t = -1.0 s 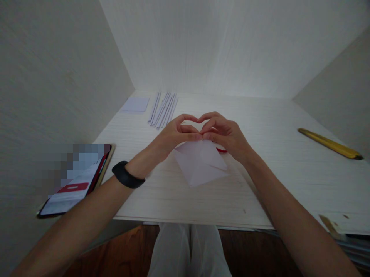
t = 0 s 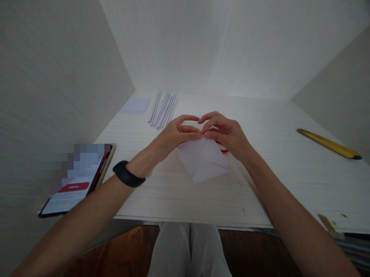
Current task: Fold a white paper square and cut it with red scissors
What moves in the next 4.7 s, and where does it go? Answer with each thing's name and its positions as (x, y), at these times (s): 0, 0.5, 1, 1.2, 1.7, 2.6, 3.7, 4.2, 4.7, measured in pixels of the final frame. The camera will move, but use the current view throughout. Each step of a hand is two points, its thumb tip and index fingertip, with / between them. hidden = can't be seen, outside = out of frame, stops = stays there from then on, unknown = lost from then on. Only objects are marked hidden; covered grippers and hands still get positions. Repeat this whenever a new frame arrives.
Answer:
white paper square: (202, 157) (202, 158) (200, 161) (200, 162) (197, 161) (195, 158) (193, 153) (195, 153) (184, 144)
red-handled scissors: (223, 151) (223, 151) (223, 151) (223, 151) (223, 151) (223, 151) (223, 151) (223, 151) (211, 137)
left hand: (204, 135)/(200, 120) (204, 135)/(199, 121) (202, 138)/(202, 123) (202, 136)/(202, 124) (202, 137)/(200, 123) (204, 140)/(199, 121) (202, 137)/(197, 120) (202, 136)/(198, 120) (199, 126)/(193, 116)
right hand: (203, 135)/(204, 134) (203, 134)/(204, 135) (203, 136)/(205, 136) (203, 138)/(204, 137) (201, 137)/(203, 140) (201, 137)/(203, 137) (201, 132)/(203, 134) (201, 132)/(202, 135) (212, 131)/(213, 131)

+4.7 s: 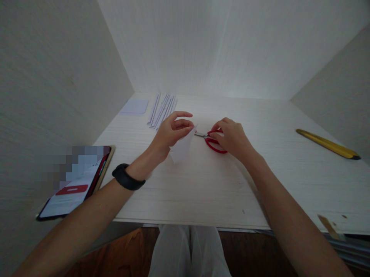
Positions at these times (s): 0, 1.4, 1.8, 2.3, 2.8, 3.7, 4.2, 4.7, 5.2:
white paper square: (182, 145) (184, 134) (184, 135) (184, 138) (186, 140) (187, 143) (186, 144) (188, 145) (191, 144)
red-handled scissors: (210, 138) (209, 121) (208, 127) (203, 130) (203, 131) (205, 130) (204, 131) (205, 130) (209, 132)
left hand: (197, 128)/(191, 117) (193, 122)/(180, 117) (194, 122)/(181, 117) (196, 122)/(183, 116) (198, 122)/(184, 116) (199, 124)/(182, 116) (199, 124)/(181, 117) (199, 124)/(181, 117) (198, 126)/(184, 118)
right hand: (210, 132)/(212, 132) (198, 129)/(212, 121) (197, 132)/(205, 132) (192, 139)/(205, 135) (192, 138)/(205, 134) (195, 137)/(206, 135) (194, 138)/(207, 136) (195, 137)/(209, 137) (208, 135)/(210, 133)

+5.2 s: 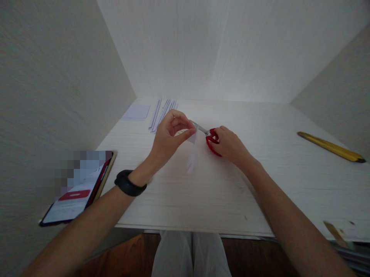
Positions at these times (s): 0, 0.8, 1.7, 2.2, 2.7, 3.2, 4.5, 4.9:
white paper square: (192, 149) (197, 151) (201, 157) (200, 159) (201, 156) (201, 155) (202, 142) (197, 137)
red-handled scissors: (209, 136) (212, 136) (212, 140) (216, 146) stops
left hand: (198, 131)/(185, 123) (194, 134)/(189, 127) (198, 142)/(194, 136) (199, 139)/(197, 137) (198, 133)/(196, 133) (201, 146)/(197, 137) (200, 144)/(199, 139) (195, 136)/(192, 130)
right hand: (209, 139)/(211, 137) (211, 140)/(211, 137) (220, 126)/(214, 129) (197, 142)/(197, 143) (202, 137)/(201, 139) (202, 134)/(201, 138) (206, 130)/(207, 134) (207, 130)/(207, 130)

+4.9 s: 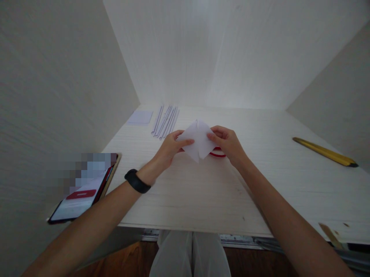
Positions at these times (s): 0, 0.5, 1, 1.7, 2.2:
white paper square: (197, 141) (194, 135) (190, 133) (194, 138) (198, 143)
left hand: (196, 140)/(193, 134) (194, 135)/(188, 129) (190, 132)/(186, 126) (195, 136)/(191, 129) (199, 141)/(196, 135)
right hand: (207, 134)/(207, 135) (204, 135)/(207, 133) (212, 129)/(206, 133) (209, 132)/(214, 121) (209, 133)/(209, 128)

